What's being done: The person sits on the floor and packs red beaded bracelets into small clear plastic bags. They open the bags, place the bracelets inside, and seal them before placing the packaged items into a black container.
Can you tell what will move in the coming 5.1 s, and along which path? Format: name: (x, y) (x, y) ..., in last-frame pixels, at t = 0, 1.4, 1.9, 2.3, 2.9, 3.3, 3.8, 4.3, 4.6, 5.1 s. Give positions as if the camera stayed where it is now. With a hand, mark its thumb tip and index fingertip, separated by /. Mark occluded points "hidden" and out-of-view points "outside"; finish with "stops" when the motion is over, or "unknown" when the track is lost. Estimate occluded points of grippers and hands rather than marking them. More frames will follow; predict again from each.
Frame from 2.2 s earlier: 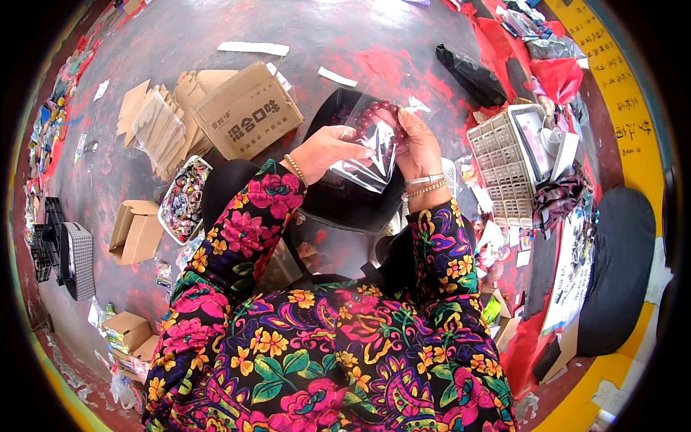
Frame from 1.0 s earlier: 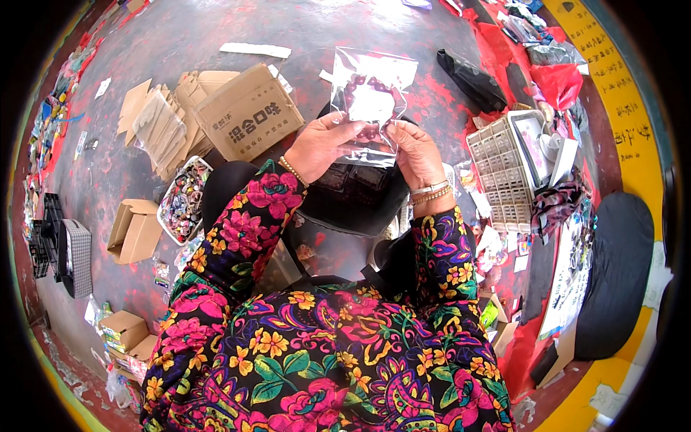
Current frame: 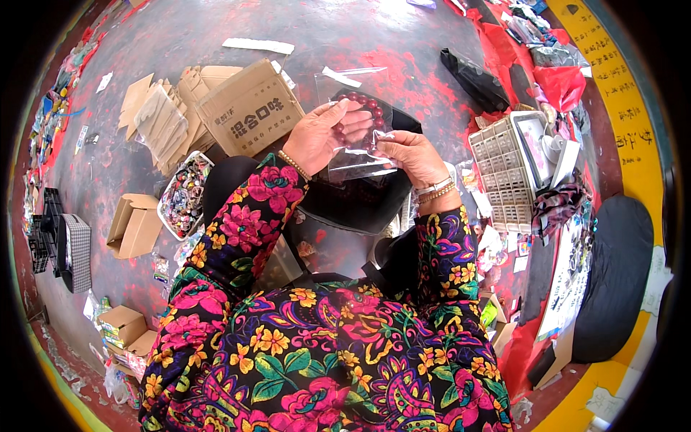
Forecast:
clear plastic bag with red beaded bracelet: (355, 121) (374, 151) (364, 188) (370, 142) (363, 144) (360, 154) (369, 154) (387, 132) stops
left hand: (341, 102)/(359, 107) (375, 156)/(378, 141) (375, 186)/(379, 186) (358, 120)/(372, 121) (350, 120)/(367, 124) (359, 122)/(374, 130) (367, 137)/(371, 135) (361, 141)/(369, 138) (365, 143)/(372, 143) (362, 133)/(373, 133)
right hand: (381, 144)/(377, 141) (397, 181)/(398, 176) (396, 159)/(393, 141) (406, 130)/(394, 130) (387, 140)/(382, 137) (386, 146)/(382, 140) (389, 134)/(384, 130) (415, 121)/(406, 119) (448, 117)/(434, 113) (413, 124)/(394, 118)

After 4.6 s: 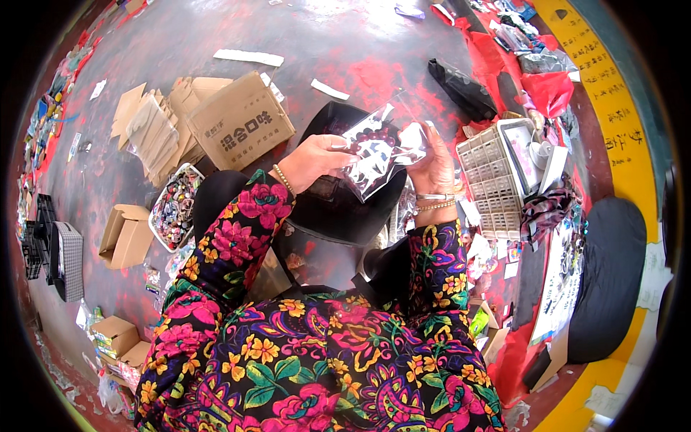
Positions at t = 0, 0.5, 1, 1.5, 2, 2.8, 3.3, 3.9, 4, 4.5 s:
clear plastic bag with red beaded bracelet: (380, 151) (380, 146) (379, 144) (379, 125) (369, 133) (370, 139) (363, 136) (357, 127) (356, 121) (350, 141)
left hand: (353, 155)/(360, 154) (350, 145)/(361, 145) (350, 150)/(356, 148) (343, 132)/(352, 136) (335, 127)/(344, 134) (334, 124)/(344, 129) (329, 122)/(335, 124) (314, 105)/(334, 110) (320, 109)/(337, 110) (320, 111)/(334, 117)
right hand: (434, 127)/(421, 124) (400, 136)/(382, 130) (404, 130)/(386, 124) (417, 127)/(399, 118) (427, 124)/(411, 121) (415, 134)/(399, 131) (413, 139)/(398, 137) (401, 136)/(388, 127) (397, 135)/(384, 124) (392, 139)/(378, 134)

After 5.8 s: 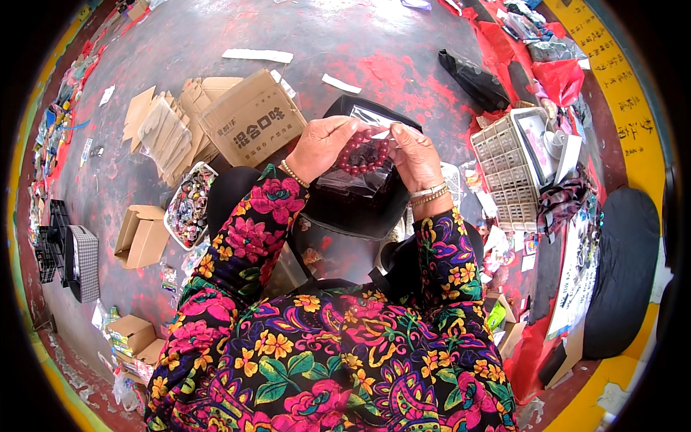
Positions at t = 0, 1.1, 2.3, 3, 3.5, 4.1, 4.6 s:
clear plastic bag with red beaded bracelet: (362, 154) (357, 164) (386, 139) (384, 134) (375, 135) (369, 124) (371, 131)
left hand: (356, 124)/(367, 129) (351, 117)/(365, 130) (359, 130)/(365, 131) (354, 129)/(361, 130) (351, 125)/(362, 128) (345, 117)/(354, 118) (348, 119)/(353, 119)
right hand: (398, 127)/(386, 124) (390, 127)/(379, 129) (424, 115)/(407, 112) (424, 114)/(410, 111) (413, 116)/(390, 111) (391, 128)/(386, 120) (389, 130)/(386, 124)

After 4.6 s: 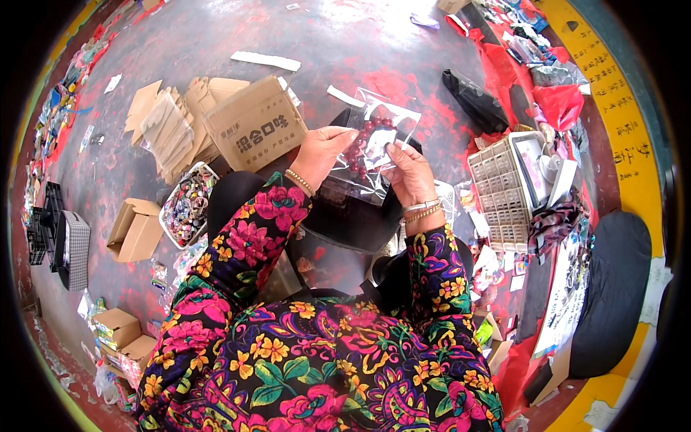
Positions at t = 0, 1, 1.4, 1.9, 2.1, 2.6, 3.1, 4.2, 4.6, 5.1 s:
clear plastic bag with red beaded bracelet: (374, 147) (362, 123) (364, 126) (352, 121) (360, 132) (371, 143) (376, 140) (364, 141) (359, 144) (350, 128)
left hand: (352, 133)/(357, 133) (347, 128)/(353, 128) (352, 129)/(358, 124) (339, 121)/(349, 118) (346, 126)/(355, 126) (356, 137)/(368, 137) (360, 136)/(372, 135) (347, 136)/(359, 139) (338, 132)/(354, 136) (324, 119)/(340, 124)
right hand: (391, 146)/(389, 140) (370, 167)/(365, 163) (371, 171)/(368, 168) (371, 168)/(366, 163) (390, 152)/(385, 144) (395, 148)/(392, 145) (400, 143)/(394, 141) (393, 142)/(388, 144) (381, 148)/(378, 141) (365, 157)/(364, 150)

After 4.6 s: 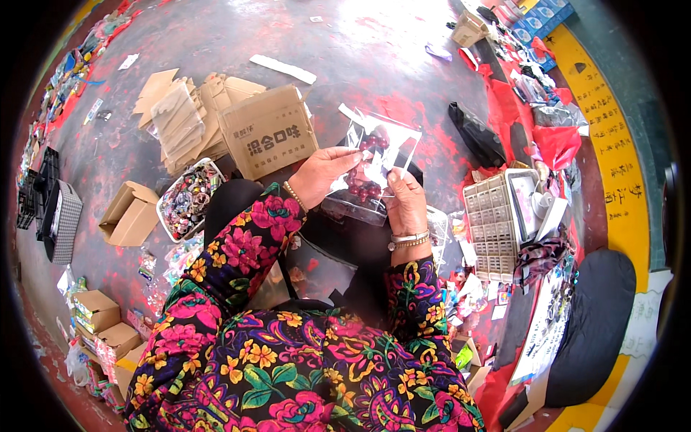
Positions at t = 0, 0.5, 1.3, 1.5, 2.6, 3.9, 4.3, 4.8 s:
clear plastic bag with red beaded bracelet: (373, 167) (366, 151) (367, 145) (357, 147) (375, 144) (376, 142) (379, 143) (380, 150)
left hand: (355, 154)/(369, 159) (343, 139)/(357, 145) (350, 139)/(360, 135) (350, 142)/(359, 135) (365, 173)/(374, 156) (360, 161)/(371, 154) stops
right hand: (393, 174)/(391, 168) (376, 182)/(376, 174) (379, 173)/(381, 166) (377, 175)/(377, 170) (380, 176)/(380, 173) (377, 181)/(380, 175) (370, 183)/(371, 177) (400, 178)/(394, 172)

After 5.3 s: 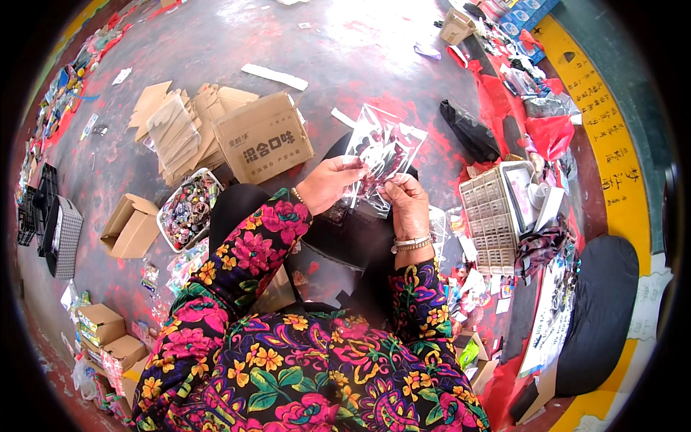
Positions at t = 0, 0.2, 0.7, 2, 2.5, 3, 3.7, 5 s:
clear plastic bag with red beaded bracelet: (380, 157) (382, 158) (379, 160) (353, 133) (394, 149) (439, 250) (418, 230) (424, 221)
left hand: (360, 168)/(371, 165) (362, 169)/(373, 168) (361, 171)/(371, 167) (346, 151)/(356, 142) (367, 168)/(378, 157) (359, 166)/(371, 164) (364, 172)/(372, 174) (364, 175)/(373, 175)
right hand: (389, 183)/(392, 178) (391, 183)/(393, 181) (392, 181)/(393, 177) (391, 176)/(381, 162) (409, 180)/(410, 177) (443, 262)/(445, 262) (421, 236)/(419, 239) (410, 230)/(414, 219)

